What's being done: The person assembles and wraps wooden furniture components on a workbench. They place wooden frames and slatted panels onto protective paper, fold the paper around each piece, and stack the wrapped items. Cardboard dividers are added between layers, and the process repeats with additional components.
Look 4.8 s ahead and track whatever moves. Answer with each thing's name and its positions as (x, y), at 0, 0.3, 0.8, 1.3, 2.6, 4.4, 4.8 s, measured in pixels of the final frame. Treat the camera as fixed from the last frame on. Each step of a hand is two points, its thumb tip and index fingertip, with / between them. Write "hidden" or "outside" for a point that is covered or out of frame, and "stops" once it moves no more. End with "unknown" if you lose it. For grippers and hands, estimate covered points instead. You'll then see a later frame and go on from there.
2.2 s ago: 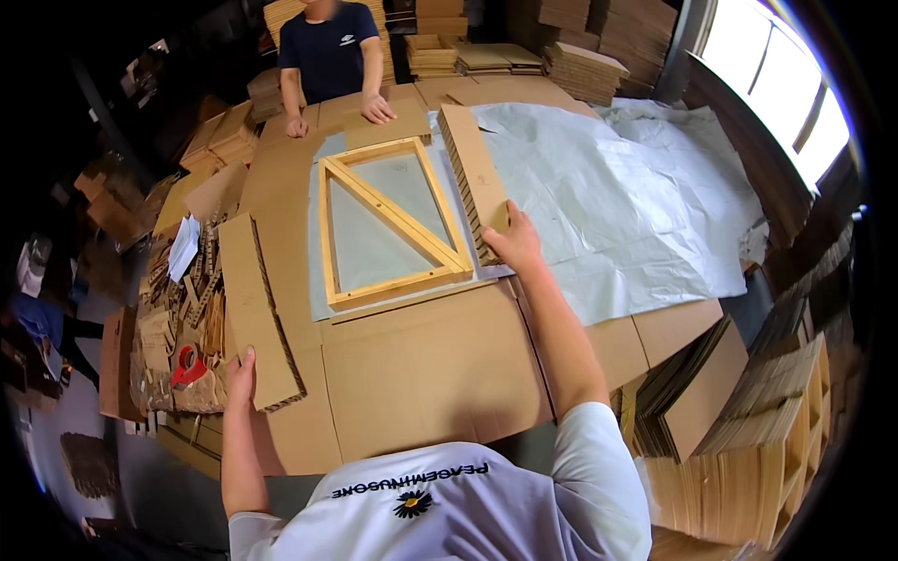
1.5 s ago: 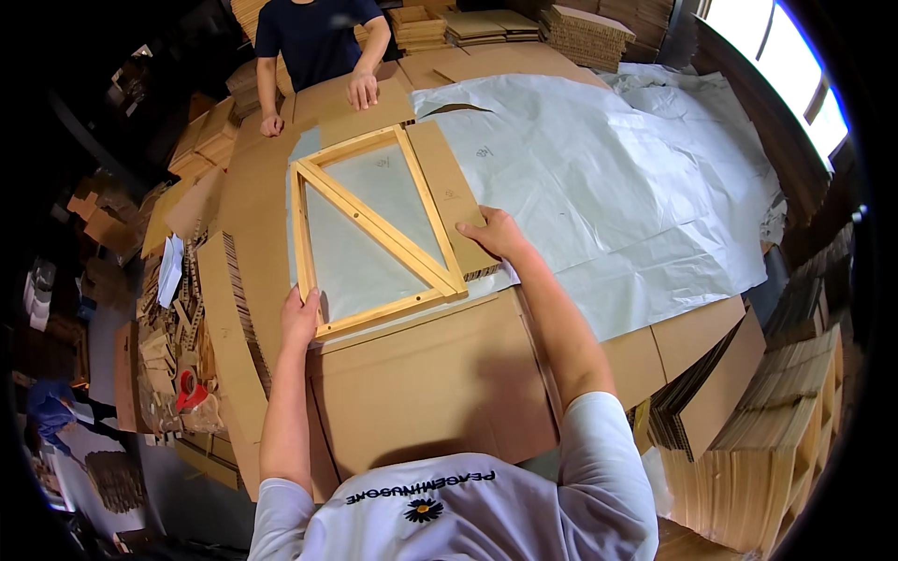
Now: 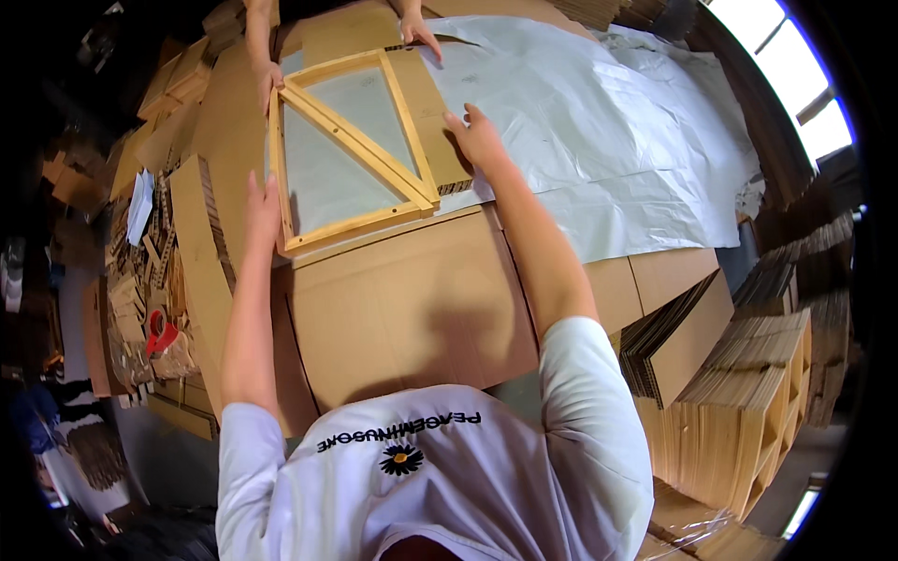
wooden frame with diagonal brace: (351, 144) (365, 235) stops
strapped bundle of long cardboard strips: hidden (578, 310) (578, 310) (578, 310) (608, 399) (585, 39) (567, 41)
left hand: (269, 180)/(265, 177) (403, 301)/(408, 291) (562, 274)/(575, 243) (577, 280)/(576, 242) (540, 295)/(531, 264) (417, 233)/(422, 226) (423, 237)/(426, 231)
right hand: (452, 119)/(469, 115) (616, 322)/(602, 320) (571, 377)/(595, 378) (568, 337)/(590, 340) (669, 402)/(664, 416) unknown

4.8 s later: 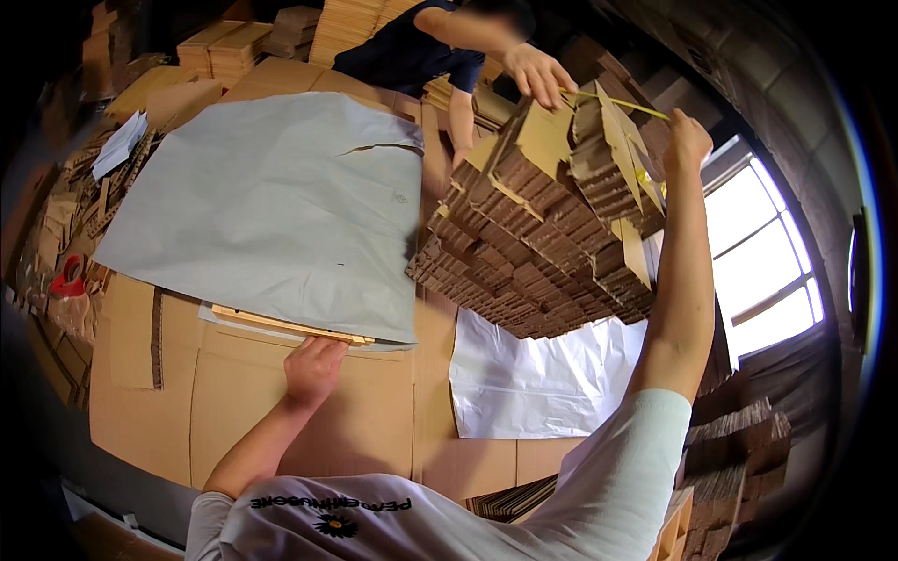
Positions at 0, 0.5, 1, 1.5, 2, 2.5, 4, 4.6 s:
long honeycomb cardboard strip: (135, 330) (135, 330) (140, 318) hidden (48, 355) (58, 362) stops
strapped bundle of long cardboard strips: (540, 224) (545, 180) (446, 137) (114, 94) hidden hidden hidden hidden
left hand: (340, 350)/(345, 345) (352, 364)/(355, 356) (169, 370)/(137, 331) unknown
right hand: (671, 109)/(668, 118) (661, 104)/(653, 98) unknown

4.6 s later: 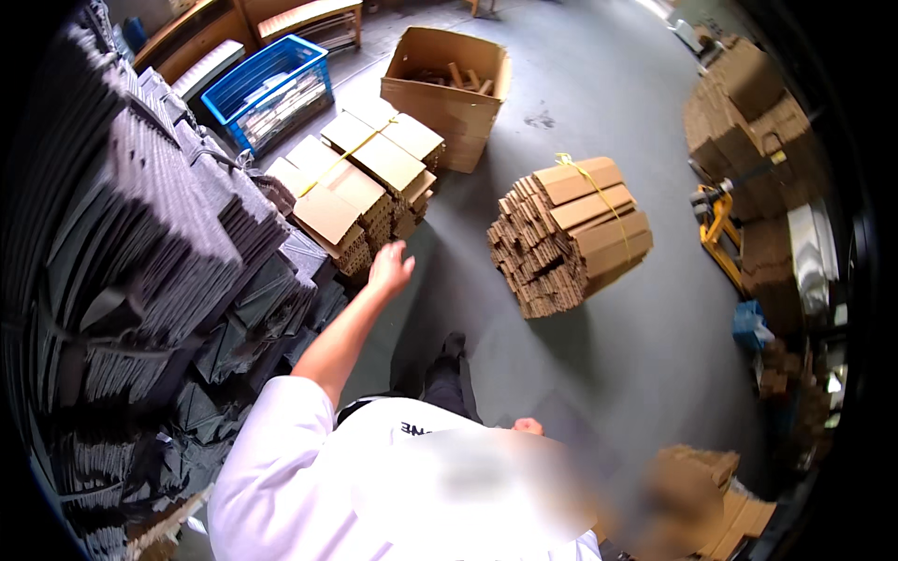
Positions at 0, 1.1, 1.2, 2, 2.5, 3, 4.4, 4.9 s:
strapped bundle of short cardboard strips: (358, 175) (349, 175) (359, 177) (455, 301) (421, 483) outside outside outside
left hand: (411, 262)/(402, 246) (467, 396)/(470, 400) (513, 398)/(516, 403) (520, 403)/(522, 401) (510, 471)/(510, 450) (417, 548)/(402, 519) outside outside
right hand: (514, 422)/(511, 424) (364, 177)/(364, 173) (362, 170)/(367, 164) (420, 224)/(441, 216) (383, 451)/(395, 439) outside unknown

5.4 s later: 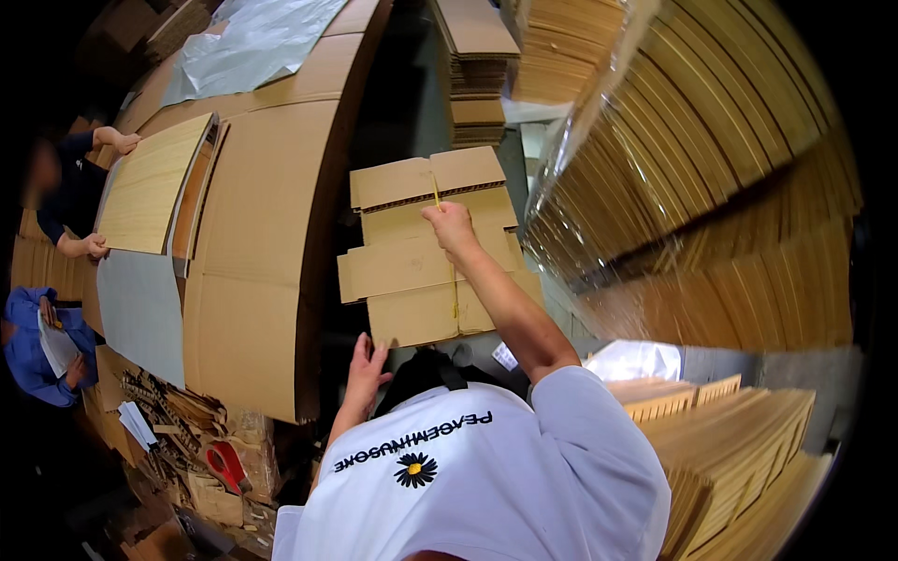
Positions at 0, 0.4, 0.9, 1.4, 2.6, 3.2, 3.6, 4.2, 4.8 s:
strapped bundle of short cardboard strips: (435, 250) (445, 153) (434, 95) (414, 82) (404, 47) (402, 59) stops
short honeycomb cardboard strip: hidden hidden hidden hidden (411, 61) (433, 74) (333, 39) (194, 209) (204, 214)
left hand: (385, 343)/(368, 334) (396, 243)/(386, 228) (389, 198)/(356, 179) (379, 187)/(368, 205) (382, 134)/(369, 147) (414, 117)/(398, 132) (277, 136)/(264, 140) (203, 258)/(195, 276) (199, 269)/(187, 287)
right hand: (424, 212)/(432, 224) (437, 176)/(445, 184) (411, 123)/(423, 130) (383, 105)/(395, 109) (435, 63)/(445, 45) (488, 103)/(478, 71) (389, 66)/(380, 31) (208, 141)/(178, 148) (219, 210)/(230, 203)

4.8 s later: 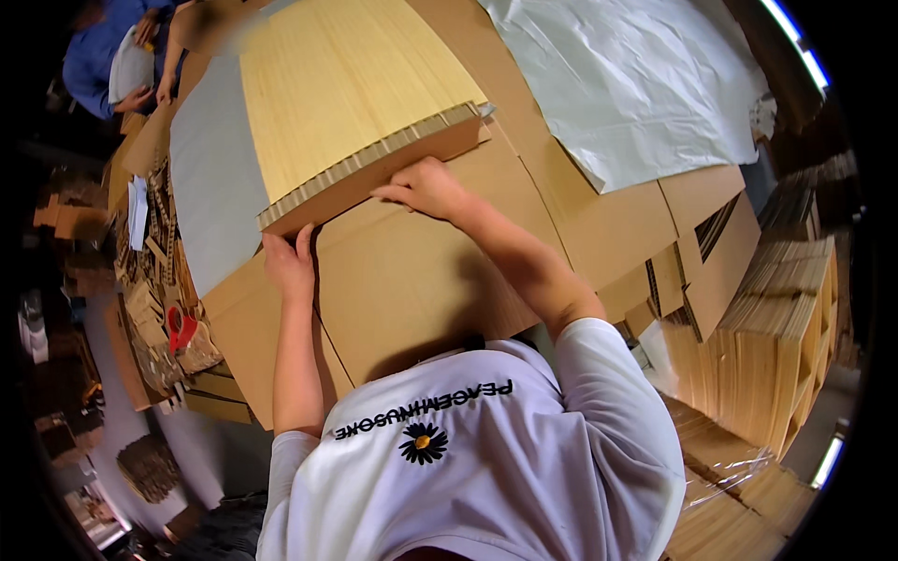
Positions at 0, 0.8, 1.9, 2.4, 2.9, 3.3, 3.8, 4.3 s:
short honeycomb cardboard strip: (372, 171) (351, 169) (409, 313) stops
gray-white protective paper sheet: (213, 175) (213, 175) (226, 163) (288, 62) (327, 72) (320, 82) stops
left hand: (308, 222)/(281, 220) (294, 250)/(271, 252) (206, 251)/(209, 265) (334, 75)/(321, 70) (361, 119)/(330, 97) (409, 191)/(394, 154) (361, 203)/(331, 173) (301, 171)/(276, 165)
right hand: (387, 205)/(405, 204) (393, 162)/(370, 139) (347, 125)/(341, 93) (358, 76)/(360, 71) (424, 77)/(421, 55) (404, 129)/(387, 115) (427, 120)/(416, 105) (465, 99)/(471, 91)

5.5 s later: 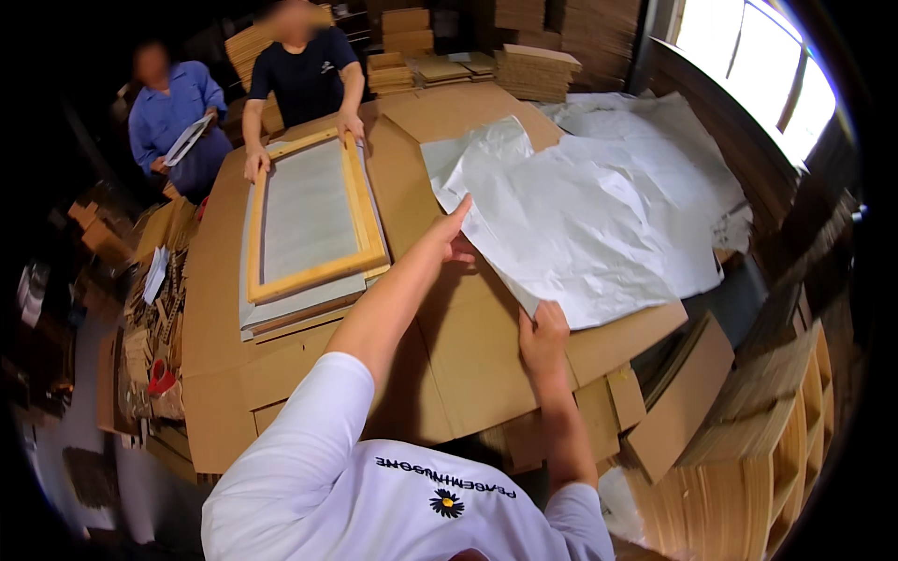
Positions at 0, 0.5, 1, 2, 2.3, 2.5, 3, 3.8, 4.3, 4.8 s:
long honeycomb cardboard strip: hidden hidden hidden (166, 445) (169, 432) (173, 438) (142, 445) (236, 237) (240, 240) (238, 254)
wrinkled white protective paper sheet: (575, 224) (566, 213) (436, 159) (406, 158) (406, 152) (413, 144) (411, 149) (402, 182) (362, 203) (341, 201)
left hand: (470, 198)/(474, 221) (466, 164)/(457, 146) (333, 102)/(320, 78) (199, 458)/(200, 462) (202, 451)/(193, 461) (208, 445)/(196, 455) (174, 481)/(175, 471) (231, 279)/(242, 279) (233, 268)/(245, 269) (238, 268)/(249, 267)
right hand: (525, 308)/(530, 303) (538, 323)/(533, 307) (427, 253)/(417, 239) (374, 220)/(393, 214) (382, 222)/(402, 215) (392, 192)/(413, 187) (377, 222)/(391, 221) (312, 249)/(314, 247) (285, 274)/(273, 262) (275, 304)/(263, 290)

